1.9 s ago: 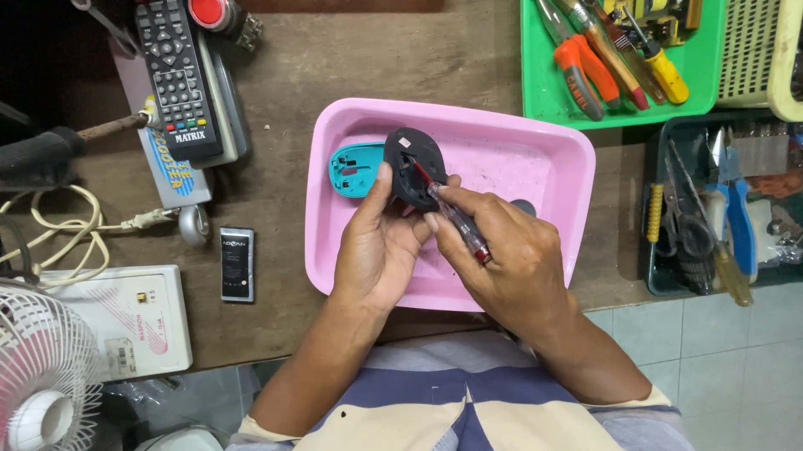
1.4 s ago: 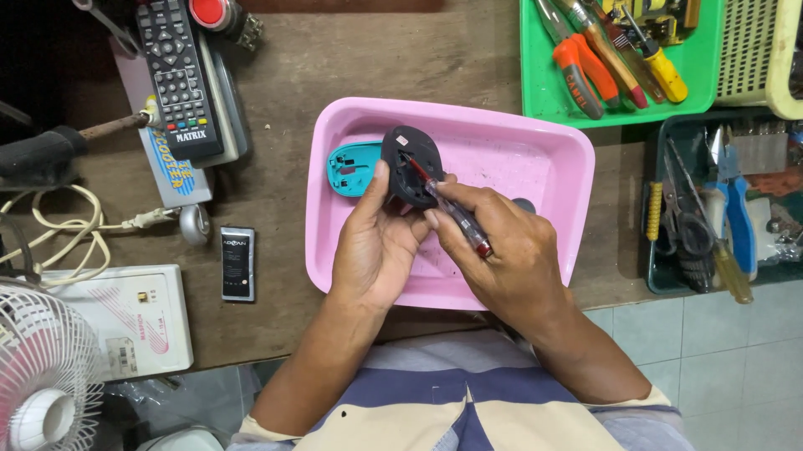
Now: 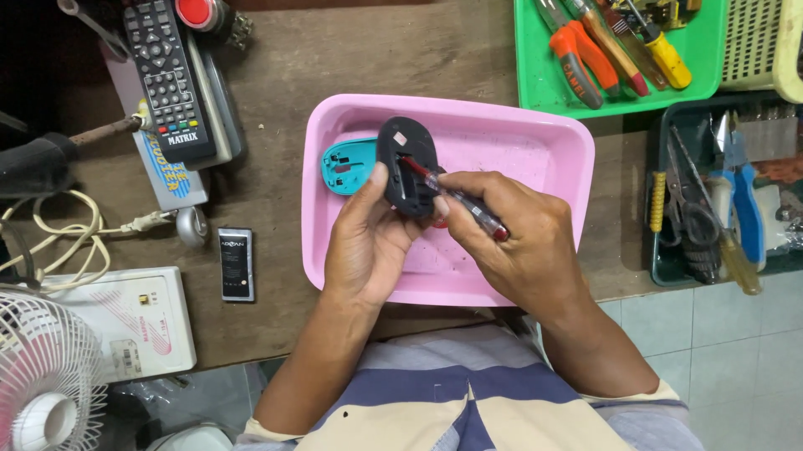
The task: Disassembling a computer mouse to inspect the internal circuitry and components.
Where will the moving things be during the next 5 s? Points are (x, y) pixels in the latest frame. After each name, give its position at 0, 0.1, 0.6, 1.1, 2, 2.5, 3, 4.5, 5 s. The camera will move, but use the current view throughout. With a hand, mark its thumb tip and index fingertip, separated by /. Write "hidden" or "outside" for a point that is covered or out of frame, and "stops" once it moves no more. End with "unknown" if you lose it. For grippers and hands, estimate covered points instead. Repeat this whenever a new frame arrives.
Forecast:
black mouse base with circuit board: (408, 164) (423, 166) (421, 171) (427, 192) (447, 202) (446, 216) (445, 229) (435, 200) (433, 193)
red tester screwdriver with clear handle: (453, 197) (457, 200) (542, 192) (503, 178) (478, 182) stops
left hand: (381, 168)/(413, 160) (394, 172)/(423, 164) (425, 207)/(423, 180) (441, 223)/(422, 189) (450, 227)/(434, 202) (439, 239)/(414, 186) (437, 225)/(437, 199) (423, 209)/(412, 164) (419, 205)/(404, 160)
right hand: (445, 205)/(444, 183) (438, 201)/(440, 179) (540, 211)/(552, 184) (513, 202)/(509, 179) (464, 225)/(475, 196) (481, 218)/(488, 199) (468, 236)/(470, 219) (470, 228)/(469, 229) (470, 243)/(469, 239)

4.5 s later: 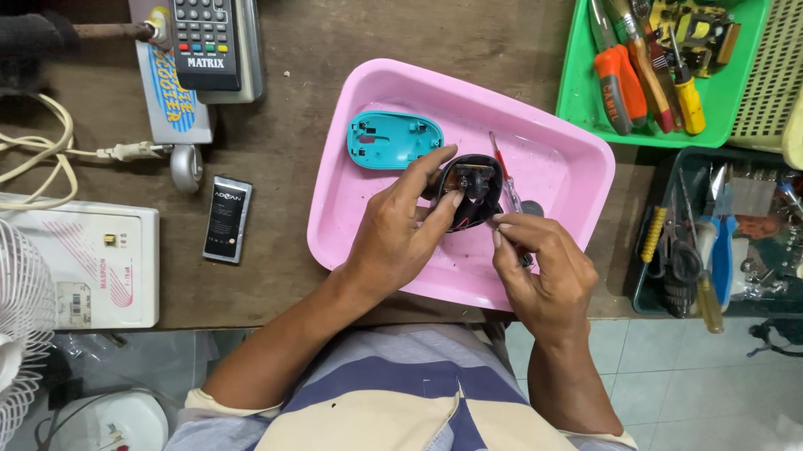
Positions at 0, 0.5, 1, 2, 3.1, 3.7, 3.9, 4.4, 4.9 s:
black mouse base with circuit board: (467, 192) (466, 184) (463, 188) (465, 216) (457, 211) (454, 208) (451, 205) (446, 204) (435, 205)
red tester screwdriver with clear handle: (508, 184) (508, 184) (508, 184) (508, 184) (508, 184) (532, 220) (525, 237) (514, 261) (508, 269)
left hand: (451, 198)/(450, 150) (449, 194)/(443, 143) (447, 192)/(442, 145) (457, 211)/(459, 173) (449, 212)/(453, 167) (442, 207)/(452, 168) (438, 203)/(448, 163) (432, 205)/(438, 165) (426, 195)/(444, 167)
right hand: (499, 226)/(499, 228) (495, 241)/(497, 238) (493, 248)/(496, 236) (505, 220)/(500, 212) (509, 199)/(522, 191) (532, 235)/(545, 224) (533, 251)/(542, 230) (524, 273)/(522, 259) (516, 279)/(510, 264)

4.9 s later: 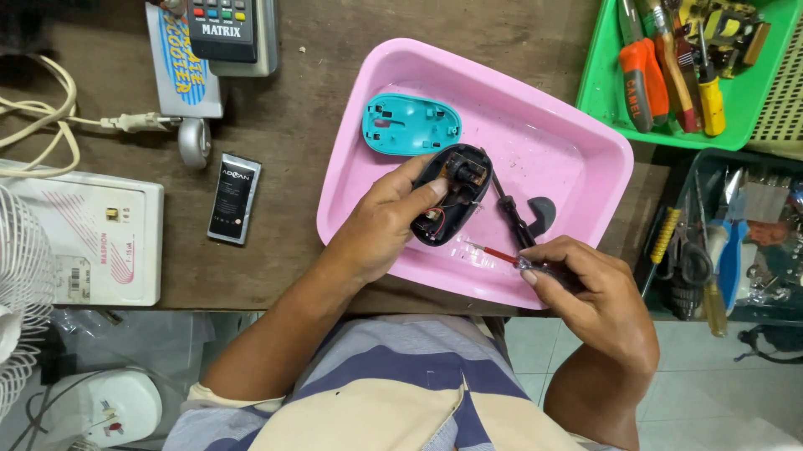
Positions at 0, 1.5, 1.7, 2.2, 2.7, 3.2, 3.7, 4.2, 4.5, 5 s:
black mouse base with circuit board: (452, 194) (508, 230) (510, 232) (485, 209) (477, 194) (474, 193) (480, 195) stops
red tester screwdriver with clear handle: (523, 263) (564, 193) (562, 193) (555, 201) (542, 245) (539, 241) (537, 226) (526, 218) stops
left hand: (444, 183)/(463, 155) (483, 231)/(509, 218) (484, 234)/(511, 223) (475, 229)/(475, 206) (454, 202)/(464, 204) (448, 194)/(458, 211) (455, 201)/(465, 207) (462, 208)/(472, 208) (466, 207)/(474, 211) (469, 210)/(476, 210)
right hand: (529, 274)/(523, 259) (546, 204)/(556, 209) (544, 205)/(555, 208) (549, 210)/(541, 209) (536, 261)/(545, 227) (530, 254)/(546, 240) (529, 239)/(543, 228) (522, 235)/(538, 185) (520, 238)/(536, 179) (517, 237)/(530, 178)

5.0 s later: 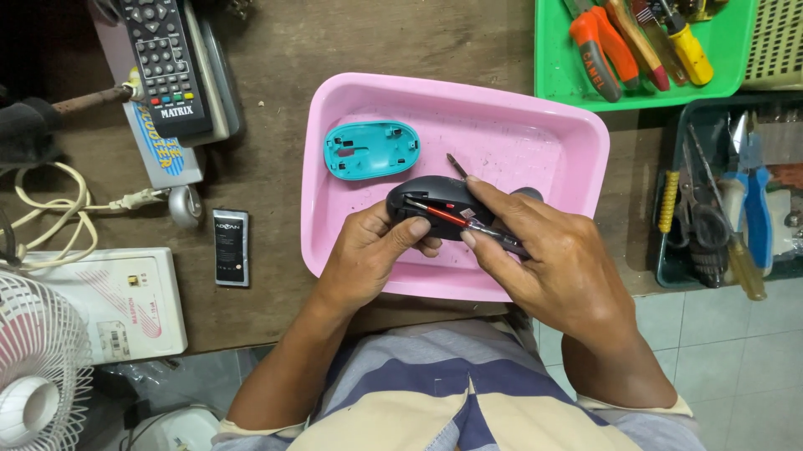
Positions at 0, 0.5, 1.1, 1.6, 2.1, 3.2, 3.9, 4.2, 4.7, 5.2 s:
black mouse base with circuit board: (439, 207) (434, 203) (438, 199) (437, 201) (430, 206) (430, 206) (428, 203) (429, 203) (440, 193) (456, 216)
red tester screwdriver with clear handle: (467, 223) (459, 225) (460, 222) (465, 222) (458, 234) (455, 232) (453, 228) (451, 225) (481, 239) (549, 185)
left hand: (423, 221)/(438, 217) (420, 219)/(435, 210) (416, 217)/(436, 211) (401, 205)/(434, 211) (381, 200)/(422, 216) (382, 205)/(429, 217) (383, 205)/(424, 216) (382, 204)/(427, 215) (402, 210)/(428, 188) (454, 261)/(444, 205)
right hand: (471, 240)/(471, 180) (465, 240)/(481, 212) (465, 234)/(479, 220) (469, 234)/(478, 184) (457, 243)/(471, 195) (455, 242)/(467, 184) (450, 235)/(462, 185) (449, 235)/(462, 184) (480, 255)/(488, 198) (544, 193)/(548, 172)

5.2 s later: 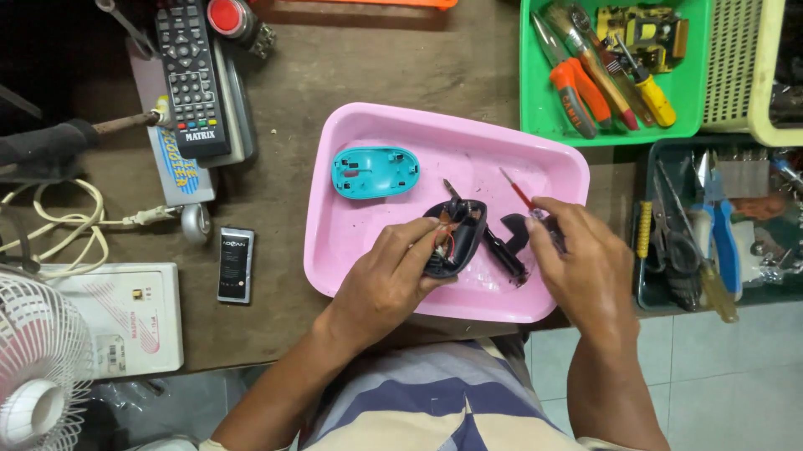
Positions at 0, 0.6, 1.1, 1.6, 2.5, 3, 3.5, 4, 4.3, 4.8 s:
black mouse base with circuit board: (453, 237) (461, 257) (474, 245) (470, 250) (419, 214) (433, 227) (433, 276) (440, 325) (444, 347) (439, 363)
red tester screwdriver with clear handle: (536, 212) (505, 196) (502, 190) stops
left hand: (452, 277)/(442, 227) (459, 299)/(456, 253) (465, 302)/(468, 254) (430, 261)/(440, 224) (399, 231)/(396, 191) (418, 240)/(415, 198) (429, 297)/(427, 250) (439, 354)/(433, 301) (441, 373)/(437, 322) (432, 388)/(426, 310)
right hand: (532, 220)/(534, 201) (511, 225)/(506, 201) (513, 250)/(501, 214) (512, 253)/(500, 213) (420, 286)/(430, 270) (456, 255)/(455, 212) (494, 265)/(488, 244) (473, 315)/(459, 300) (473, 326)/(462, 321) (481, 341)/(473, 333)

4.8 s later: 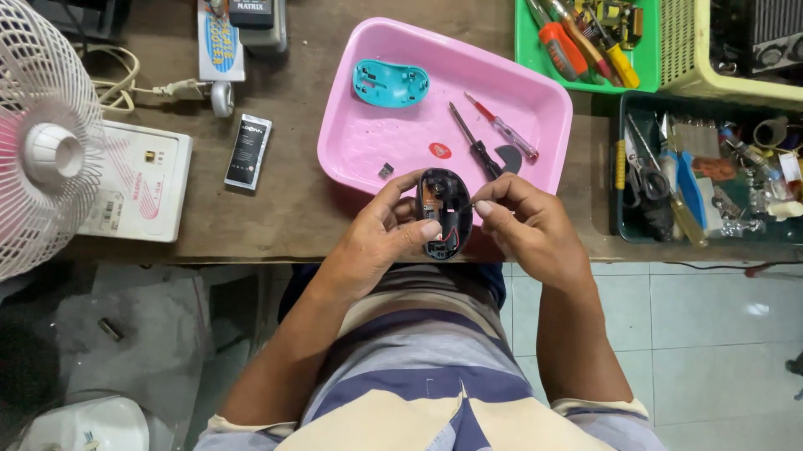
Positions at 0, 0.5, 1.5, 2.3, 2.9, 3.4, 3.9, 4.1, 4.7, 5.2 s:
black mouse base with circuit board: (443, 214) (443, 235) (435, 190) (438, 98) (431, 108) (427, 105) (432, 105) (432, 103) (428, 98) (423, 93)
left hand: (437, 227)/(433, 170) (432, 248)/(432, 190) (437, 183)/(440, 147) (437, 85)/(443, 48) (429, 72)/(432, 75) (423, 75)/(426, 79) (430, 78)/(437, 81) (431, 80)/(440, 77) (413, 72)/(428, 63) (408, 68)/(421, 57)
right hand: (481, 214)/(473, 212) (491, 227)/(483, 218) (463, 183)/(462, 180) (473, 75)/(473, 73) (473, 85)/(468, 88) (471, 93)/(464, 93) (461, 103)/(456, 95) (462, 99)/(459, 99) (462, 102)/(461, 102) (453, 97)/(453, 98)

